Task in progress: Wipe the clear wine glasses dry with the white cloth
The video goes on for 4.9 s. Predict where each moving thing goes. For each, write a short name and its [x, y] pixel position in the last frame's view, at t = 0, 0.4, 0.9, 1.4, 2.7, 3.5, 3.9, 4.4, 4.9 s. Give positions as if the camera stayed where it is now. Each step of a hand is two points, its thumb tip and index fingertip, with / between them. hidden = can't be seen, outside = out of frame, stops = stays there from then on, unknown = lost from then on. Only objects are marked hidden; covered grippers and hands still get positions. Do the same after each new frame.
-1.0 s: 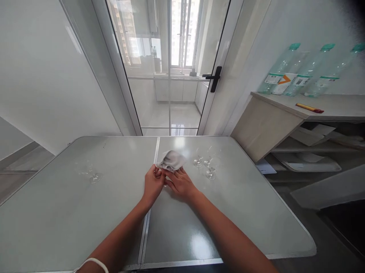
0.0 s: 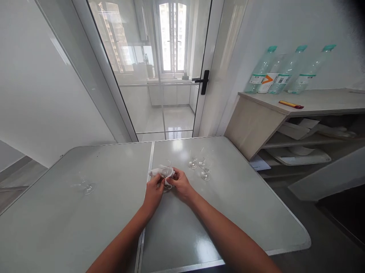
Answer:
white cloth: [163, 175] [159, 178] [151, 192] [163, 190] [174, 168] [158, 175] [172, 191] [175, 172] [169, 180]
clear wine glass: [167, 177] [171, 170] [156, 176] [159, 178] [155, 172] [157, 175] [156, 173] [154, 172] [150, 173]
left hand: [165, 179]/[166, 181] [167, 182]/[166, 187] [157, 174]/[155, 167] [157, 176]/[156, 165] [159, 176]/[152, 167] [161, 179]/[155, 167] [156, 178]/[154, 166] [157, 177]/[147, 165] [156, 173]/[144, 164]
right hand: [167, 179]/[165, 171] [169, 175]/[169, 175] [163, 182]/[166, 188] [164, 185]/[168, 189] [175, 169]/[174, 161] [168, 175]/[170, 183] [173, 168]/[172, 181] [172, 171]/[170, 164] [173, 184]/[170, 182]

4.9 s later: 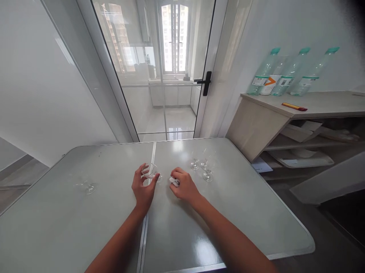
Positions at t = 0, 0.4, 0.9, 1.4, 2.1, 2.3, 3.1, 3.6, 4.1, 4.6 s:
white cloth: [174, 181] [200, 199] [200, 199] [200, 199] [162, 194] [152, 193] [157, 204] [167, 178] [141, 188] [149, 182]
clear wine glass: [152, 173] [156, 174] [163, 175] [182, 161] stops
clear wine glass: [87, 186] [87, 186] [87, 186] [87, 186] [87, 186] [87, 186] [94, 180] [159, 182] [162, 185] [164, 182]
left hand: [158, 174]/[146, 164] [164, 177]/[154, 165] [167, 179]/[158, 163] [162, 177]/[158, 169] [62, 187]/[61, 190] [48, 197]/[23, 200] [104, 174]/[92, 168] [161, 191]/[159, 175] [161, 189]/[162, 176] [157, 185]/[160, 174]
right hand: [174, 184]/[171, 183] [172, 204]/[160, 187] [170, 199]/[164, 185] [185, 187]/[180, 170] [177, 182]/[171, 176] [167, 192]/[159, 188] [168, 179]/[174, 187] [183, 167]/[182, 169] [164, 192]/[160, 182] [163, 189]/[167, 177]

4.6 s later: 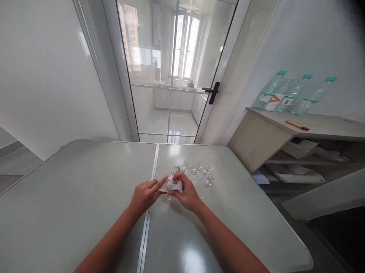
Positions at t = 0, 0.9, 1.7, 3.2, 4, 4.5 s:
white cloth: [173, 185] [176, 182] [175, 190] [177, 189] [182, 183] [187, 174]
left hand: [161, 188]/[166, 177] [165, 190]/[167, 174] [162, 191]/[169, 180] [169, 196]/[171, 191] [164, 191]/[171, 180] [168, 192]/[169, 179]
right hand: [168, 192]/[174, 181] [169, 191]/[174, 178] [172, 199]/[171, 171] [172, 197]/[168, 174] [174, 193]/[172, 176] [186, 184]/[182, 182]

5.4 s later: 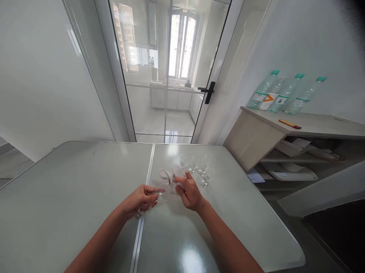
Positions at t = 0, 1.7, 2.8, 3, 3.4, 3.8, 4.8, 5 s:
white cloth: [170, 179] [170, 208] [166, 181] [164, 184] [161, 189] [159, 190] [157, 192] [155, 192]
clear wine glass: [156, 198] [170, 198] [162, 184] [161, 186] [154, 185] [150, 182] [148, 183] [146, 186]
left hand: [159, 195]/[164, 190] [158, 200]/[159, 205] [160, 187]/[155, 192] [159, 185]/[159, 188] [154, 183]/[155, 178] [152, 182]/[150, 172] [147, 183]/[146, 170] [140, 182]/[143, 170]
right hand: [179, 184]/[175, 180] [168, 187]/[168, 197] [169, 180]/[161, 177] [164, 183]/[158, 180] [158, 190]/[156, 195] [154, 197]/[157, 196] [156, 201]/[155, 200] [160, 190]/[161, 196]

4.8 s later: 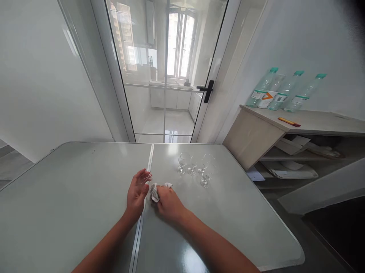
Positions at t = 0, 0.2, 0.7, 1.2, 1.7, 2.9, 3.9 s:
white cloth: [156, 192] [154, 192] [156, 200] [157, 199] [155, 190] [184, 204] [165, 201]
clear wine glass: [147, 183] [145, 185] [148, 197] [150, 194] [151, 191] [156, 186] [190, 177]
left hand: [146, 183]/[144, 170] [138, 182]/[142, 169] [148, 199]/[144, 180] [153, 204]/[148, 185] [150, 194]/[146, 176] [163, 191]/[155, 173] [165, 195]/[153, 201]
right hand: [155, 201]/[154, 200] [159, 190]/[160, 195] [152, 200]/[154, 200] [157, 197]/[157, 195] [163, 198]/[154, 191] [164, 213]/[156, 200] [172, 207]/[171, 206]

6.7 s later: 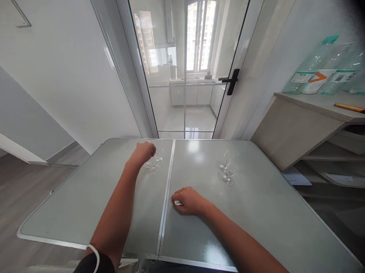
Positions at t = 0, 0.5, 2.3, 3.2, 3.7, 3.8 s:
clear wine glass: [148, 159] [135, 162] [131, 161] stops
clear wine glass: [153, 165] [140, 166] stops
clear wine glass: [159, 156] [146, 158] stops
pair of clear wine glasses: [226, 170] [226, 170] [188, 169] [131, 176] stops
left hand: [151, 155]/[154, 157] [137, 159]/[139, 159] [178, 169]/[183, 170] [119, 178]/[123, 174] unknown

